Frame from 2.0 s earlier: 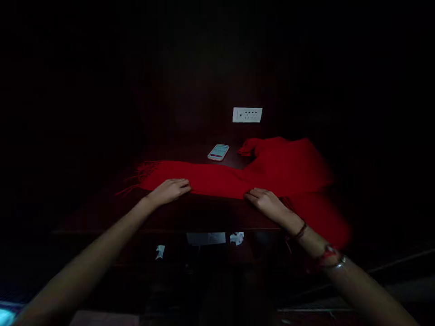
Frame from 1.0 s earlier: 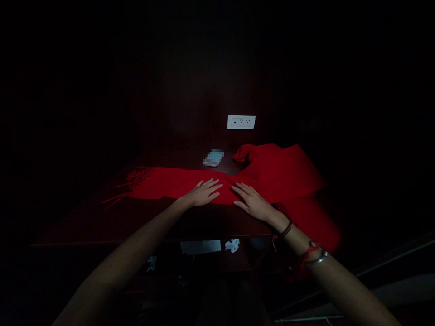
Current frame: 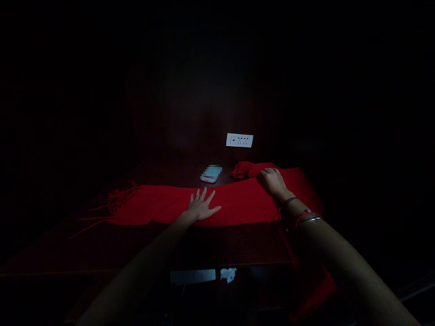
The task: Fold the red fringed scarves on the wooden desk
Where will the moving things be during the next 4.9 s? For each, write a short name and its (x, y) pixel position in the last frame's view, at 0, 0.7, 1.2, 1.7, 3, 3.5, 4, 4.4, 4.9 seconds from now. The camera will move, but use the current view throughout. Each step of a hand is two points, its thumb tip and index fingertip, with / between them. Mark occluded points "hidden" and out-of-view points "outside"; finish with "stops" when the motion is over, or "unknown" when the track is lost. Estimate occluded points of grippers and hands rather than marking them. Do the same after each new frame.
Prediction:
left hand: (221, 207)/(214, 192) (186, 196)/(180, 185) (156, 198)/(156, 190) (133, 183)/(136, 182) (124, 197)/(123, 193) unknown
right hand: (258, 176)/(259, 177) (212, 198)/(209, 187) (204, 215)/(201, 204) (205, 213)/(203, 204) (208, 211)/(203, 207) (204, 212)/(204, 215) (204, 210)/(205, 211) (153, 223)/(149, 216) (160, 203)/(159, 198)

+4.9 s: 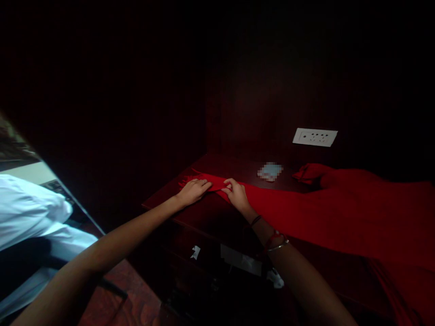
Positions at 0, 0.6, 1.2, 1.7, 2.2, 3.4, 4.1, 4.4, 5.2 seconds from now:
left hand: (207, 191)/(211, 187) (202, 188)/(207, 184) (195, 192)/(198, 194) (192, 175)/(198, 176) (180, 195)/(183, 198) (215, 200)/(218, 189) (213, 199)/(218, 188) (225, 204)/(233, 196) (231, 215)/(239, 200)
right hand: (223, 189)/(223, 185) (226, 193)/(224, 194) (225, 197)/(224, 199) (229, 191)/(225, 188) (222, 214)/(220, 215) (237, 214)/(236, 218) (238, 217)/(236, 216) (250, 222)/(246, 221) (258, 229)/(259, 230)

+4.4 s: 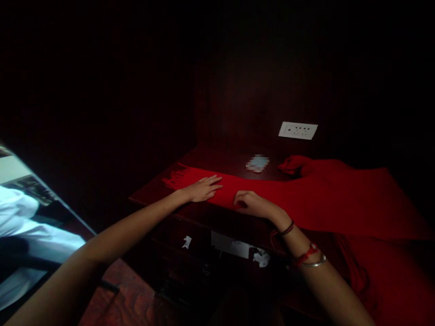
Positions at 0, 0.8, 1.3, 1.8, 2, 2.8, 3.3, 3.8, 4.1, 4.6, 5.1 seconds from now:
left hand: (215, 193)/(222, 187) (220, 204)/(228, 190) (218, 203)/(228, 206) (224, 201)/(225, 202) (224, 203)/(224, 204) (215, 189)/(215, 179) (202, 181)/(203, 173) (231, 187)/(231, 178) unknown
right hand: (238, 209)/(234, 208) (245, 214)/(246, 216) (245, 212)/(245, 214) (252, 212)/(249, 213) (254, 211)/(254, 214) (245, 194)/(241, 184) unknown

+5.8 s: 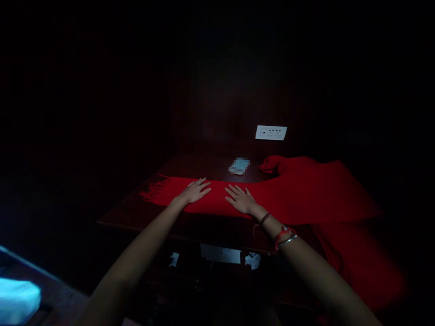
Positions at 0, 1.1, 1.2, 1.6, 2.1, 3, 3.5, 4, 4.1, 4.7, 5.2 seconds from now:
left hand: (210, 190)/(209, 183) (156, 198)/(161, 183) (158, 197)/(163, 182) (170, 203)/(174, 191) (170, 196)/(177, 196) (164, 191)/(174, 190) (157, 188)/(168, 188) (157, 188)/(166, 188) (158, 187)/(167, 188) (161, 196)/(162, 194) (161, 196)/(162, 194)
right hand: (224, 198)/(224, 189) (228, 196)/(228, 188) (228, 196)/(228, 188) (219, 211)/(211, 202) (219, 209)/(213, 202) (208, 207)/(203, 202) (176, 196)/(176, 197) (172, 198)/(172, 199) (171, 200)/(169, 197) (181, 182)/(181, 180) (181, 176)/(181, 176)

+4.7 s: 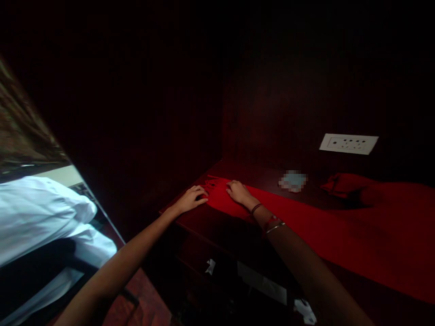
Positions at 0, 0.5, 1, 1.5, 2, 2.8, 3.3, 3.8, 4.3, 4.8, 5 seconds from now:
red fringed scarf: (313, 228) (305, 225) (306, 226) (306, 226) (308, 226) (308, 225) (305, 225) stops
left hand: (208, 199)/(208, 197) (208, 200)/(208, 197) (208, 200)/(207, 198) (207, 200)/(208, 197) (212, 202)/(217, 195) (215, 194)/(221, 192) (216, 192)/(224, 188) (218, 192)/(223, 190) (218, 192)/(223, 190) (215, 187)/(220, 185) (214, 192)/(218, 192)
right hand: (227, 188)/(226, 186) (226, 182)/(226, 182) (229, 181)/(228, 182) (230, 175)/(229, 178) (233, 181)/(235, 177) (239, 179)/(237, 175) (238, 177)/(237, 176) (236, 174)/(234, 176) (231, 175)/(231, 173) (234, 169)/(231, 168) (230, 174)/(229, 171)

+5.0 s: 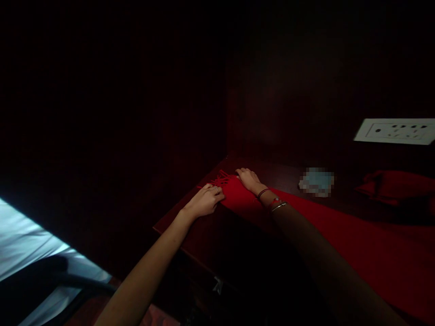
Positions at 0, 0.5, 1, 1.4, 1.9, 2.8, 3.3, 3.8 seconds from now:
red fringed scarf: (340, 241) (345, 241) (351, 244) (348, 242) (355, 239) (360, 250) (350, 243) (365, 256)
left hand: (219, 200)/(224, 199) (224, 204)/(233, 195) (257, 193)/(259, 185) (271, 201)/(263, 187) (258, 197)/(245, 183) (262, 214)/(260, 199) unknown
right hand: (238, 175)/(235, 172) (250, 212)/(245, 199) (288, 217)/(286, 201) (374, 248)/(369, 228) outside (371, 284)/(350, 244) outside outside

